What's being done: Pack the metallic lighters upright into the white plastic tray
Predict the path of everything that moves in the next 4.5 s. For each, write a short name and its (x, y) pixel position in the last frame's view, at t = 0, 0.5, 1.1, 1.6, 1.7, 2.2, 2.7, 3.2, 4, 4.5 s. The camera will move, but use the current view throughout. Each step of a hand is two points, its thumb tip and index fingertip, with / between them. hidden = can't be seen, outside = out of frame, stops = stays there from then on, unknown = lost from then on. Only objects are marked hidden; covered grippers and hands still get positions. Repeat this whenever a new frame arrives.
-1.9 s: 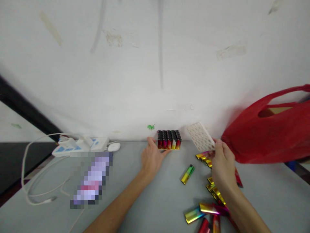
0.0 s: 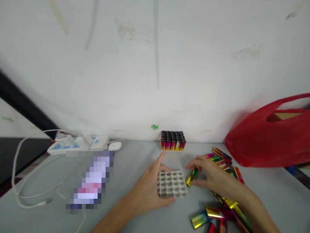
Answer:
white plastic tray: (171, 184) (171, 181) (168, 181) (167, 181) (167, 181) (166, 187) (167, 188) (170, 189) (173, 192) (173, 192)
green and gold lighter: (192, 177) (192, 175) (187, 163) (187, 163) (188, 163) (194, 162) (188, 166) (188, 164) (187, 167) (186, 168)
left hand: (171, 200)/(165, 150) (170, 199)/(166, 151) (168, 184)/(163, 151) (166, 179)/(162, 164) (165, 178)/(164, 168) (165, 179)/(166, 159) (168, 188)/(166, 162) (169, 185)/(164, 160) (169, 184)/(166, 161) (170, 185)/(167, 163)
right hand: (191, 179)/(187, 170) (195, 179)/(193, 175) (183, 163)/(185, 162) (184, 156)/(181, 162) (186, 154)/(183, 162) (192, 148)/(185, 161) (181, 153)/(184, 168) (186, 153)/(187, 173) (183, 156)/(185, 177) (182, 157)/(185, 178)

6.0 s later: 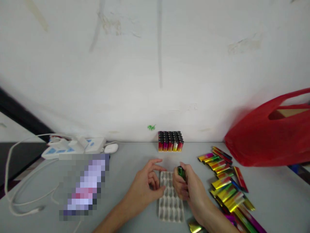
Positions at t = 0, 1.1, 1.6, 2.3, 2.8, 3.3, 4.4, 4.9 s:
green and gold lighter: (182, 173) (179, 174) (180, 174) (180, 171) (170, 175) (165, 174) (162, 174) (162, 174)
magenta and gold lighter: (205, 157) (205, 157) (205, 157) (205, 157) (205, 157) (205, 157) (198, 159) (190, 161)
left hand: (165, 189)/(163, 163) (166, 188)/(164, 173) (167, 189)/(165, 175) (166, 190)/(164, 176) stops
right hand: (177, 164)/(182, 182) (174, 162)/(179, 183) (175, 165)/(181, 182) (177, 159)/(175, 177) (168, 167)/(165, 167) (164, 174)/(160, 170) (196, 160)/(196, 155) (204, 152)/(211, 147)

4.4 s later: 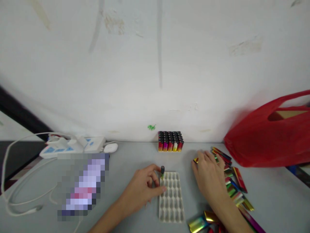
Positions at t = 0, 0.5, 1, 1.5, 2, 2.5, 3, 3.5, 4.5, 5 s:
magenta and gold lighter: (198, 159) (190, 161) (190, 161) (181, 164) (182, 166) (187, 157) (183, 164) (183, 168) (180, 171) (180, 171)
right hand: (196, 160)/(196, 156) (203, 153)/(210, 148) (201, 158)/(206, 154) (185, 163)/(181, 157) (184, 166)/(183, 164) (184, 153)/(188, 160) (183, 154)/(178, 171) (179, 157)/(183, 177) (177, 160)/(181, 180) (176, 161)/(181, 180)

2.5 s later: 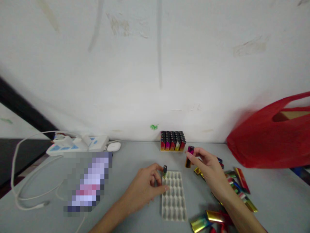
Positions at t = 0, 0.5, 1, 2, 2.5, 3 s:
magenta and gold lighter: (189, 157) (186, 163) (186, 167) (183, 171) (183, 171) (182, 173)
right hand: (187, 153)/(191, 160) (186, 154)/(180, 171) (182, 157)/(186, 176) (180, 160)/(184, 180) (179, 161)/(183, 180) (177, 167)/(183, 182)

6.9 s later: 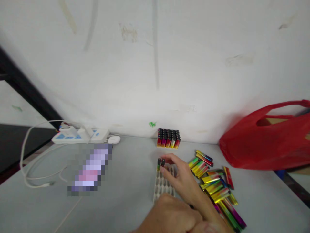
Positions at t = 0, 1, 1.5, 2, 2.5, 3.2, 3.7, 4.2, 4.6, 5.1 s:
blue and gold lighter: (204, 155) (204, 154) (204, 154) (204, 154) (206, 145) (196, 148) (187, 154) (181, 158) (178, 161) (177, 161)
left hand: (205, 221)/outside (141, 161)/(143, 165) (140, 163)/(139, 169) (148, 151)/(144, 161) (151, 152)/(143, 164) (146, 148)/(142, 161) (151, 151)/(143, 166) (147, 148)/(145, 157) (151, 170)/(156, 151) (161, 178)/(161, 170)

